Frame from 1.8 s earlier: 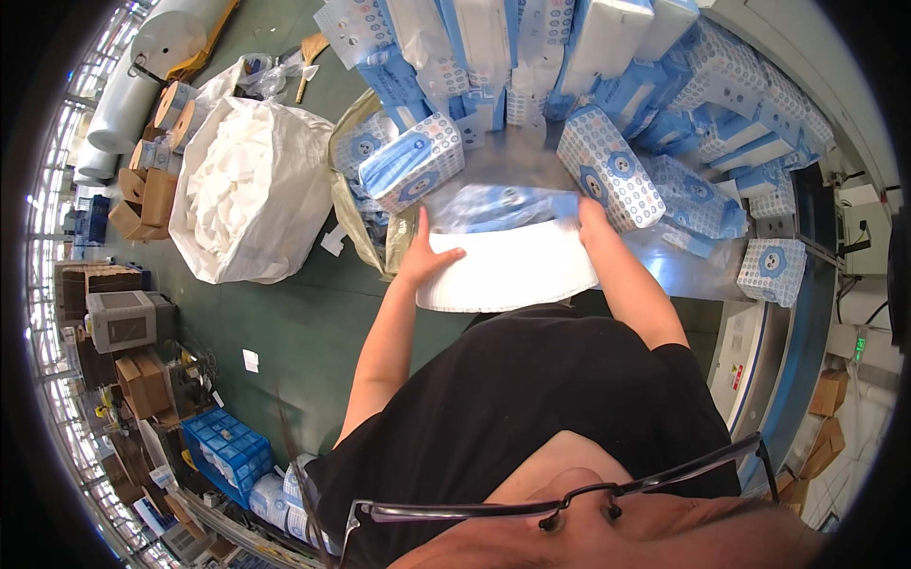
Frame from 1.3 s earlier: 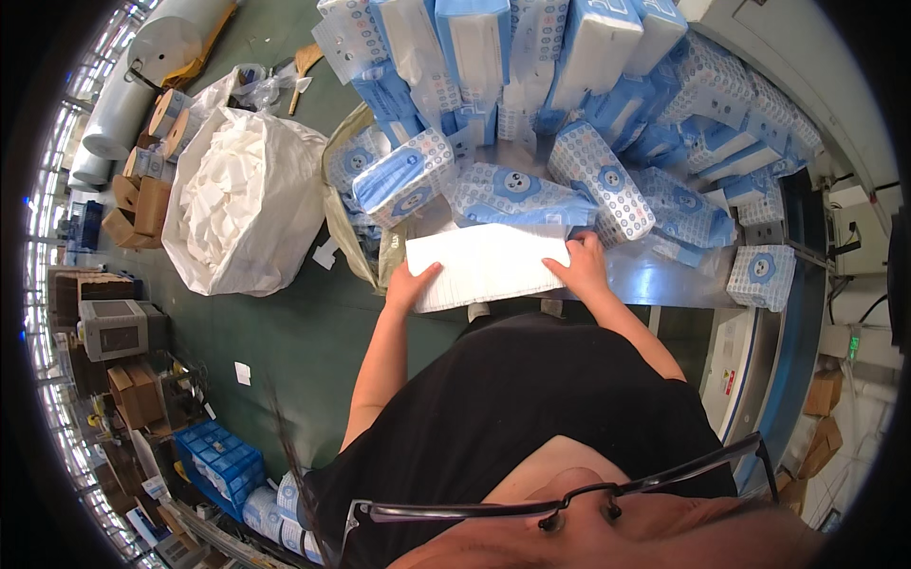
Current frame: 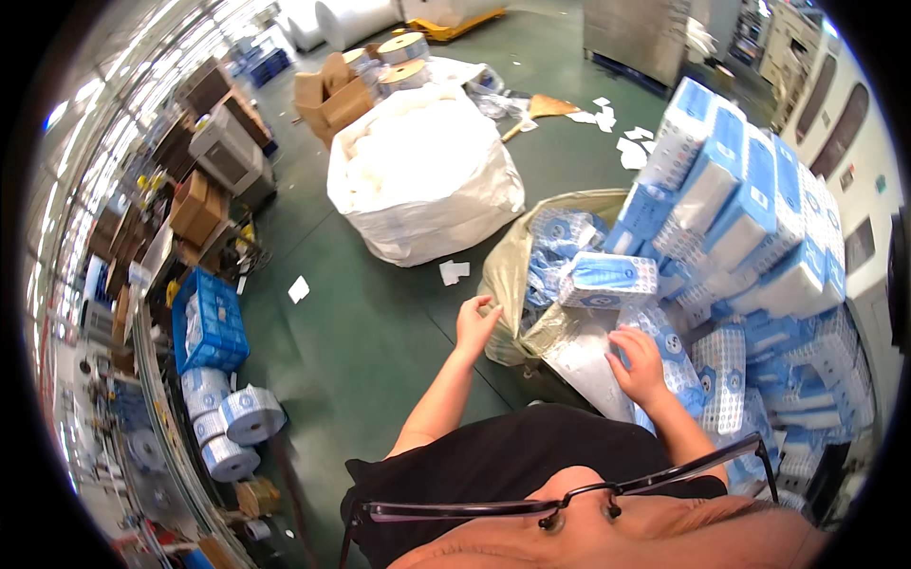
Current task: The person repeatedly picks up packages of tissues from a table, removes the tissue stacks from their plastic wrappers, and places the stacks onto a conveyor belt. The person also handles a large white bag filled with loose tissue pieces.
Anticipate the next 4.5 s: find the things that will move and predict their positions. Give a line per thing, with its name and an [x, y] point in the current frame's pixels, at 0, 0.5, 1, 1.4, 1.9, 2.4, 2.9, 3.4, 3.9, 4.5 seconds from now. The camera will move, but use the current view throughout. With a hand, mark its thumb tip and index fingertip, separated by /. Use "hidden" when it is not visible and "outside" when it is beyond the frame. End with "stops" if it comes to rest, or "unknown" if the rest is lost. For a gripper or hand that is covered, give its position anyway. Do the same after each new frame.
empty blue plastic wrapper: [666, 363] [666, 363] [633, 385] [678, 326] [453, 248] [519, 308] hidden hidden hidden hidden
empty blue plastic wrapper: [754, 441] [754, 441] [736, 431] [718, 370] [539, 248] hidden hidden hidden hidden hidden
short blue patterned tissue pack: [609, 280] [609, 280] [609, 280] [609, 280] [609, 280] [609, 280] [617, 272] [624, 343] [641, 344] [619, 345]
blue patterned tissue pack: [722, 378] [722, 378] [722, 378] [722, 378] [722, 378] [709, 375] [675, 356] [659, 361] [655, 366] [657, 371]
blue patterned tissue pack wrapper: [826, 256] [826, 256] [826, 256] [826, 256] [826, 256] [826, 256] [826, 256] [826, 256] [820, 257] [829, 291]
left hand: [498, 309]/[486, 298] [627, 349]/[631, 324] [604, 364]/[614, 351] [654, 387]/[657, 363] [475, 252]/[458, 243] [527, 323]/[517, 301] [594, 294]/[617, 250] [626, 376]/[620, 321] [649, 391]/[659, 354] [649, 377]/[641, 348]
right hand: [609, 356]/[612, 340] [735, 409]/[754, 405] [711, 439]/[728, 417] [704, 403]/[710, 389] [726, 391]/[755, 373] [702, 413]/[735, 386] [650, 392]/[685, 363] [666, 382]/[688, 357] [803, 298]/[821, 278] [811, 322]/[814, 323]

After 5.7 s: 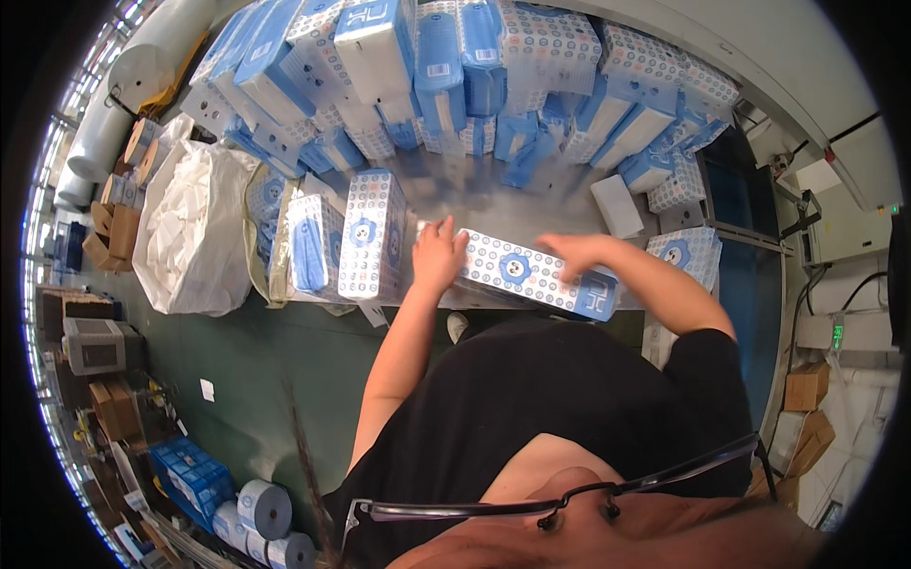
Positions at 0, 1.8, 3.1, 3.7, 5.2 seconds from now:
blue patterned tissue pack wrapper: [535, 273] [540, 301] [491, 183] stops
white tissue stack: hidden [530, 268] [516, 284] [566, 263] [686, 443]
left hand: [463, 236]/[448, 219] [435, 256]/[429, 261] [479, 301]/[459, 273] [419, 229]/[457, 201] [695, 349]/[685, 349]
right hand: [563, 282]/[539, 246] [602, 247]/[593, 249] [569, 291]/[583, 263] [615, 282]/[641, 258] [720, 428]/[727, 438]

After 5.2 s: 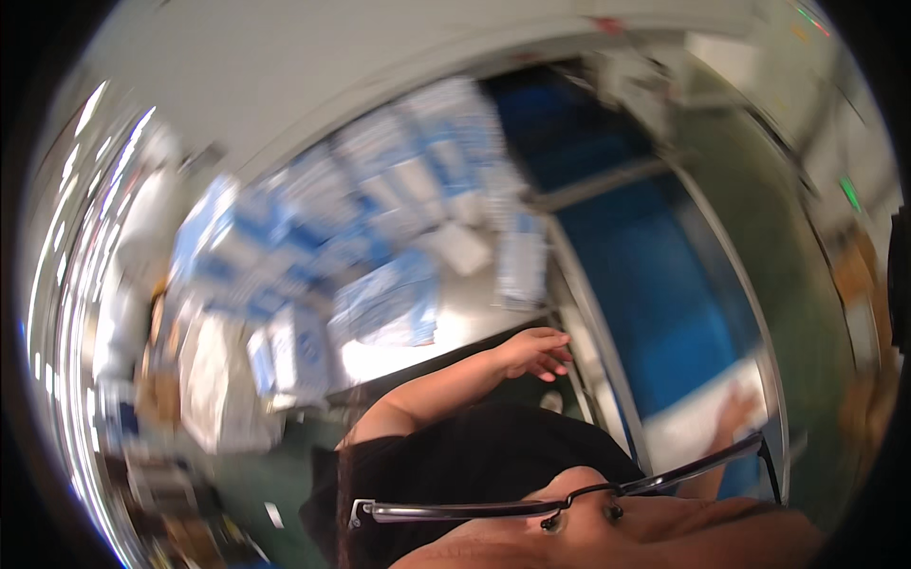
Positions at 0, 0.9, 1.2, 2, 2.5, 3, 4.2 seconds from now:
blue patterned tissue pack wrapper: [235, 235] [236, 229] [262, 265] [400, 321] [412, 316] [364, 313] [396, 309]
white tissue stack: hidden hidden hidden hidden hidden [382, 314] [406, 336]
left hand: [565, 336]/[569, 339] [256, 265]/[254, 266] [320, 322]/[313, 321] [359, 313]/[365, 310] [367, 317]/[359, 311] [393, 362]/[378, 366] [344, 345]/[344, 347]
right hand: [734, 385]/[753, 390] [357, 301]/[356, 282] [272, 250]/[297, 204] [402, 321]/[396, 299] [486, 283]/[476, 262] [421, 272]/[427, 271] [458, 295]/[461, 291]

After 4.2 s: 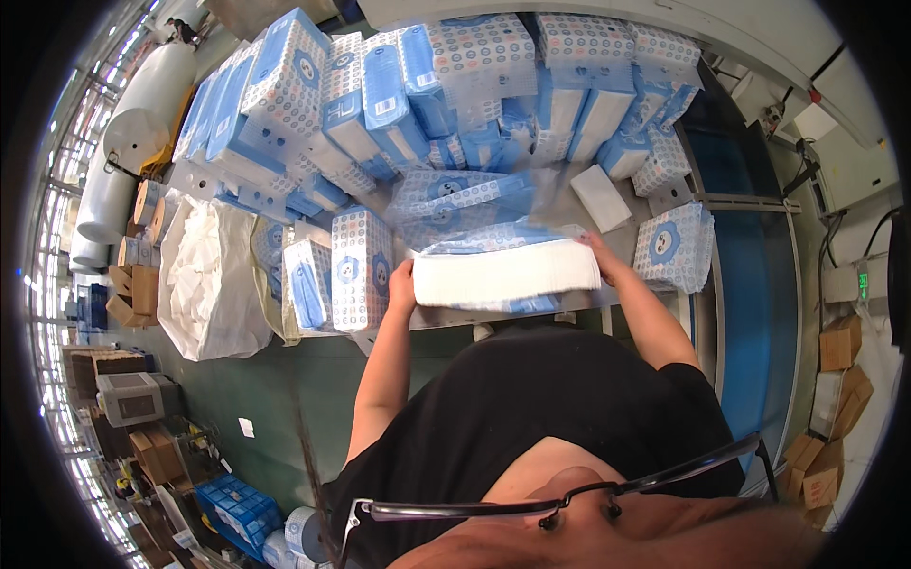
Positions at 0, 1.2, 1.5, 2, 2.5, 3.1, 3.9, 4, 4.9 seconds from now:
blue patterned tissue pack wrapper: [501, 239] [471, 273] stops
white tissue stack: [505, 273] [516, 271] [511, 266] [510, 272] [610, 262] [740, 352] hidden hidden hidden
blue patterned tissue pack wrapper: [289, 77] [289, 77] [289, 77] [289, 77] [289, 77] [289, 77] [289, 77] [289, 77] [290, 171]
left hand: [423, 267]/[418, 268] [430, 291]/[431, 278] [451, 297]/[444, 281] [467, 309]/[438, 281] [541, 288]/[505, 240] [740, 348]/[733, 302] [679, 310]/[679, 292] [634, 262]/[631, 245] [210, 249]/[216, 230]
right hand: [576, 244]/[572, 238] [576, 282]/[595, 235] [570, 280]/[586, 236] [555, 294]/[586, 254] [652, 304]/[711, 290] [765, 361]/[771, 360] [780, 404]/[785, 406] [785, 394]/[789, 393] [524, 315]/[512, 305]

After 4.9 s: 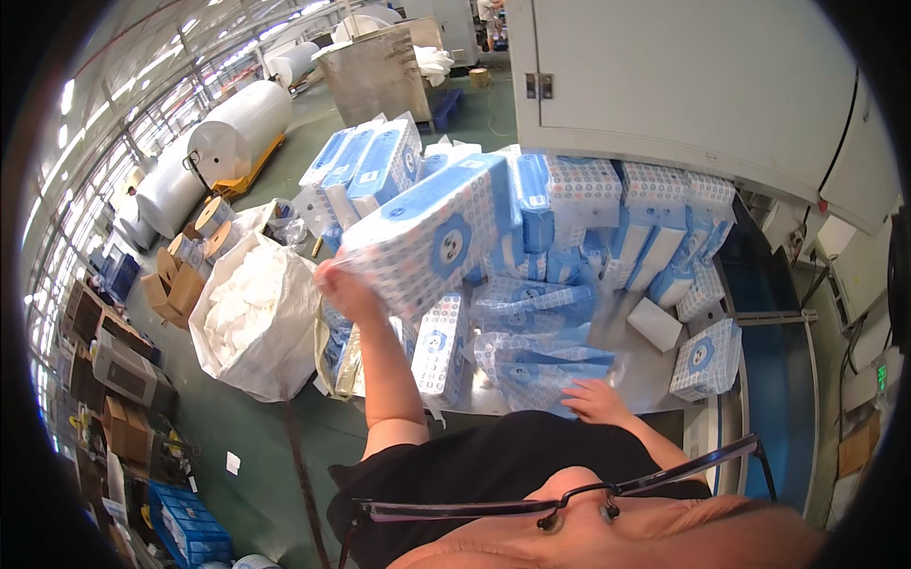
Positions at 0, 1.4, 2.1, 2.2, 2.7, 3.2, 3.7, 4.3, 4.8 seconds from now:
blue patterned tissue pack wrapper: [424, 236] [575, 386] [563, 377] [539, 369] [550, 351] [561, 357] [575, 354] [586, 342] [570, 355]
white tissue stack: hidden hidden hidden hidden [557, 373] [576, 375] [571, 381] [565, 392] [540, 396]
left hand: [334, 267]/[343, 256] [521, 368]/[520, 361] [588, 399]/[575, 372] [591, 403]/[574, 383] [564, 419]/[554, 416] [491, 344]/[489, 351] [502, 367]/[499, 370] [508, 375]/[492, 361] [517, 389]/[507, 382]
right hand: [577, 411]/[569, 401] [589, 373]/[579, 353] [616, 368]/[623, 365] [591, 358]/[598, 358] [597, 310]/[600, 315] [636, 383]/[627, 384] [647, 359]/[631, 366] [651, 337]/[638, 343] [615, 406]/[623, 371]

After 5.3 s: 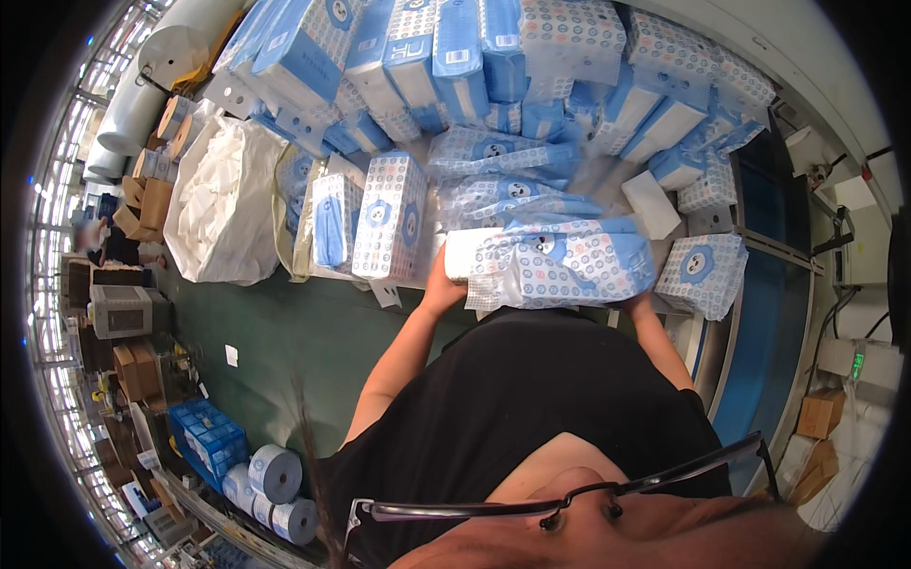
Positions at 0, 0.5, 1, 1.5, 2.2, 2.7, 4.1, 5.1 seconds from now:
blue patterned tissue pack wrapper: [558, 263] [551, 261] [543, 258] [547, 246] [536, 185] [547, 132] [514, 198] [514, 198]
white tissue stack: [470, 253] [456, 251] [452, 255] [455, 254] [515, 245] [528, 220] [732, 324] [712, 431]
left hand: [479, 281]/[459, 240] [476, 287]/[455, 244] [467, 284]/[450, 246] [470, 276]/[459, 241] [484, 242]/[472, 239] [475, 228]/[466, 220] [679, 316]/[682, 239] [715, 424]/[691, 428]
right hand: [602, 291]/[603, 266] [606, 285]/[608, 263] [595, 285]/[601, 265] [588, 288]/[596, 261] [592, 260]/[596, 216] [598, 238]/[629, 165] [728, 381]/[764, 391] [740, 425]/[753, 434]

